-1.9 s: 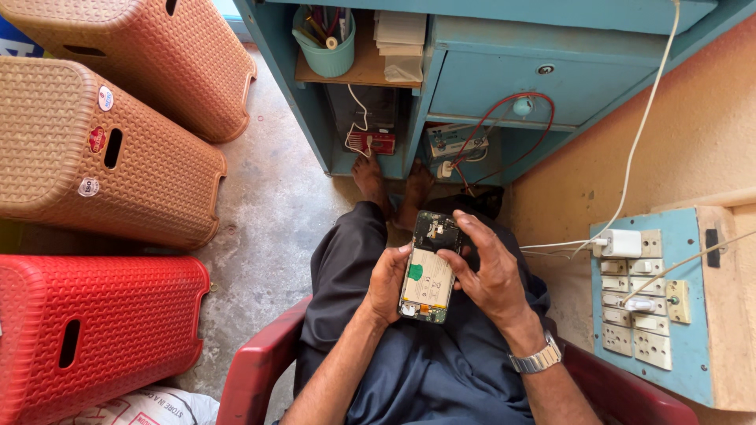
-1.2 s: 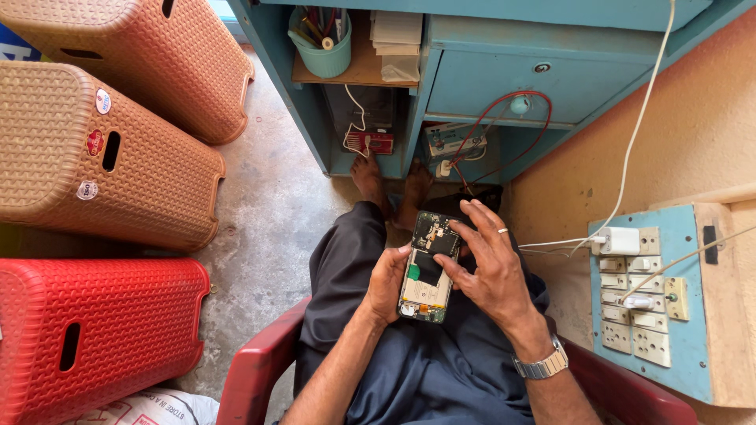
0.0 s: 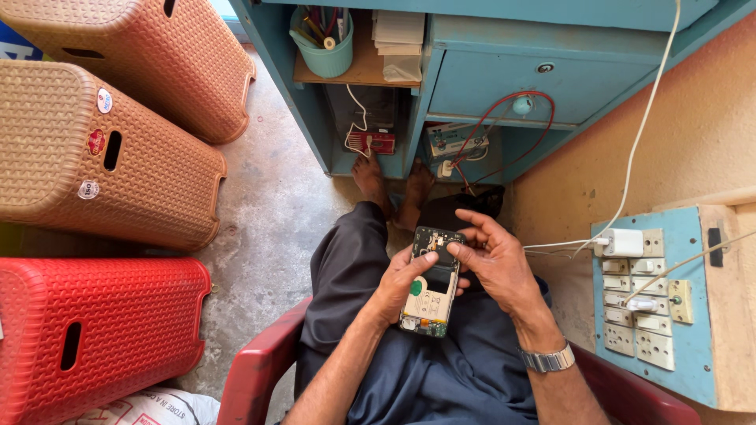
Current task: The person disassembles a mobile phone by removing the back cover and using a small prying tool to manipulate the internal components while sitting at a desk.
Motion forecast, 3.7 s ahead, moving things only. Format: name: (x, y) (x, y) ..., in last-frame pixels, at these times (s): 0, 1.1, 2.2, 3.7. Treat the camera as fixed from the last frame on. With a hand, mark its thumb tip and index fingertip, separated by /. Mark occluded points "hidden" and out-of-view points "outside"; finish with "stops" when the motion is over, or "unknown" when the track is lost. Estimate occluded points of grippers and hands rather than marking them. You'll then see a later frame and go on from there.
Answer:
right hand: (452, 247)/(457, 213) (455, 239)/(453, 219) (459, 241)/(458, 228) (449, 233)/(446, 221)

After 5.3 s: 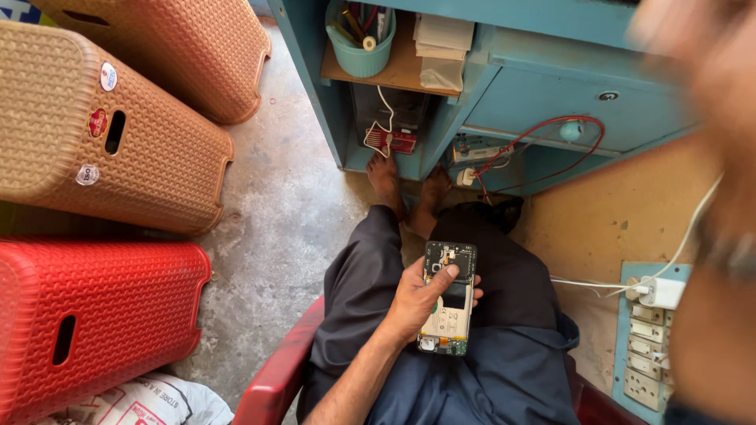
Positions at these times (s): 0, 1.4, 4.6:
right hand: (608, 97)/(616, 91) (454, 272)/(455, 261) (689, 245)/(699, 226)

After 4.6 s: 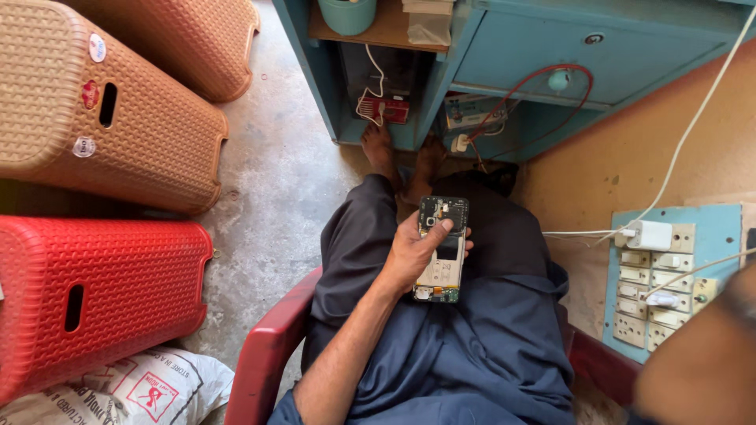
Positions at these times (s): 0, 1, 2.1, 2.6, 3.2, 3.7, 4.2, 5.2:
opened smartphone: (441, 250) (441, 250) (441, 254) (443, 258) (442, 258) (442, 261) (438, 272) (444, 260)
black motherboard cover: (444, 216) (445, 214) (445, 219) (449, 222) (448, 222) (448, 225) (451, 231) (450, 224)
small silver screwdriver: hidden (482, 230) (487, 232) (490, 235) (489, 236) (485, 226) (465, 255) outside
left hand: (448, 221)/(453, 215) (449, 222)/(452, 219) (449, 225)/(435, 187) (450, 228)/(458, 220) (449, 227)/(457, 222) (450, 229)/(458, 224) (452, 237)/(459, 234) (455, 233)/(448, 201)
right hand: (657, 155)/(667, 138) (471, 233)/(477, 222) (489, 229)/(489, 235) (490, 231)/(489, 244) (491, 233)/(492, 243) (483, 241)/(484, 228) (472, 246)/(462, 230) outside

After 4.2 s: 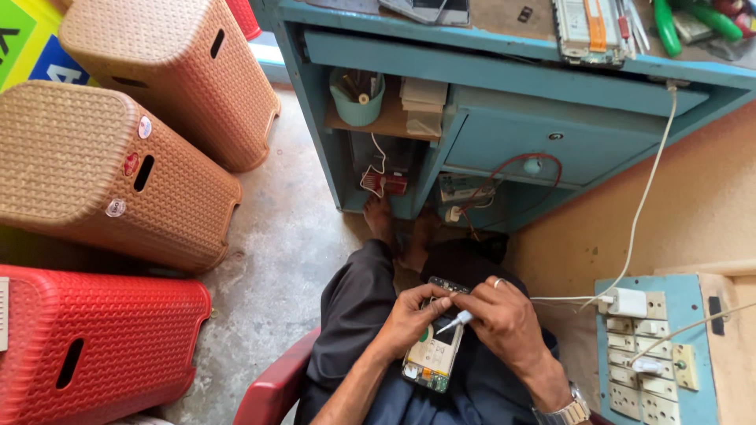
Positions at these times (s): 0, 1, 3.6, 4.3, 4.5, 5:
opened smartphone: (436, 335) (441, 323) (433, 318) stops
small silver screwdriver: (461, 319) outside hidden (653, 28) stops
left hand: (448, 301)/(455, 299) (451, 297)/(445, 267) (436, 309)/(447, 272) (434, 316)/(441, 276) stops
right hand: (467, 311)/(457, 294) outside (586, 126)/(591, 110) (452, 301)/(449, 276) stops

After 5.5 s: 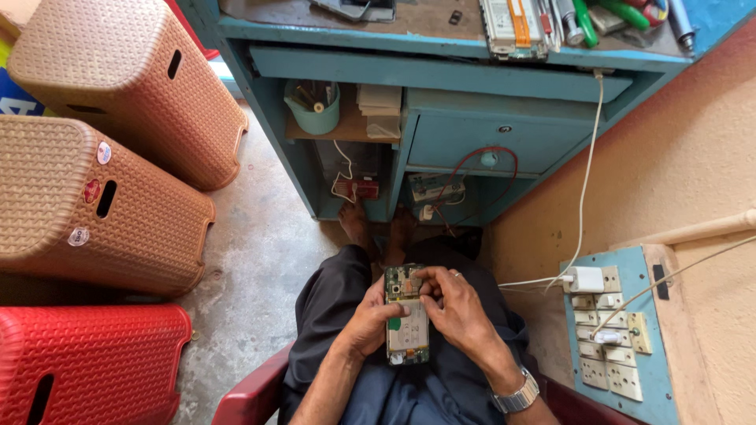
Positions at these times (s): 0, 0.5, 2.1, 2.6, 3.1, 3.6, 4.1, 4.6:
opened smartphone: (406, 315) (403, 312) (399, 288) (400, 287) (407, 292) (451, 307) (447, 304) (445, 305)
thin metal prying tool: (556, 21) hidden hidden hidden (529, 368) (501, 372) (494, 421) (548, 422)
left hand: (406, 311)/(412, 275) (402, 305)/(414, 262) (407, 298)/(418, 266) (408, 297)/(420, 265) (412, 305)/(426, 270) (450, 315)/(473, 287) (440, 303)/(471, 288) (434, 295)/(468, 287)
right hand: (422, 296)/(420, 274) (415, 330)/(409, 326) (564, 77)/(567, 72) (566, 81)/(569, 73) (520, 287)/(516, 278) (497, 372)/(493, 352) (497, 401)/(498, 361) (507, 378)/(492, 363)

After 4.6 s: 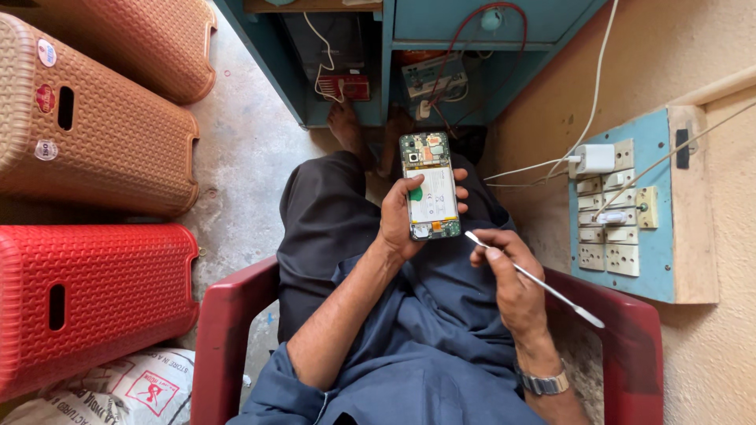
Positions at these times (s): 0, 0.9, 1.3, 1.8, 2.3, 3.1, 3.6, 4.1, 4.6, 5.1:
opened smartphone: (430, 187) (431, 189) (429, 188) (433, 191) (436, 194) (431, 188) (424, 189) (418, 188) (413, 187) (412, 184)
thin metal prying tool: (534, 279) (510, 266) (509, 264) (523, 261) (528, 189) (511, 264) (503, 269) (500, 269) (508, 259) (508, 257)
left hand: (418, 176)/(454, 167) (419, 178)/(459, 170) (419, 177)/(458, 170) (423, 180)/(464, 176) (427, 186)/(462, 181) (420, 178)/(455, 165) (411, 179)/(443, 165) (405, 181)/(437, 164) stops
right hand: (494, 248)/(479, 237) (468, 248)/(471, 237) (467, 249)/(471, 237) (479, 243)/(482, 232) (488, 179)/(486, 173) (465, 248)/(469, 237) (460, 248)/(466, 238) (459, 245)/(464, 235) (469, 239)/(470, 232) (465, 236)/(469, 228)

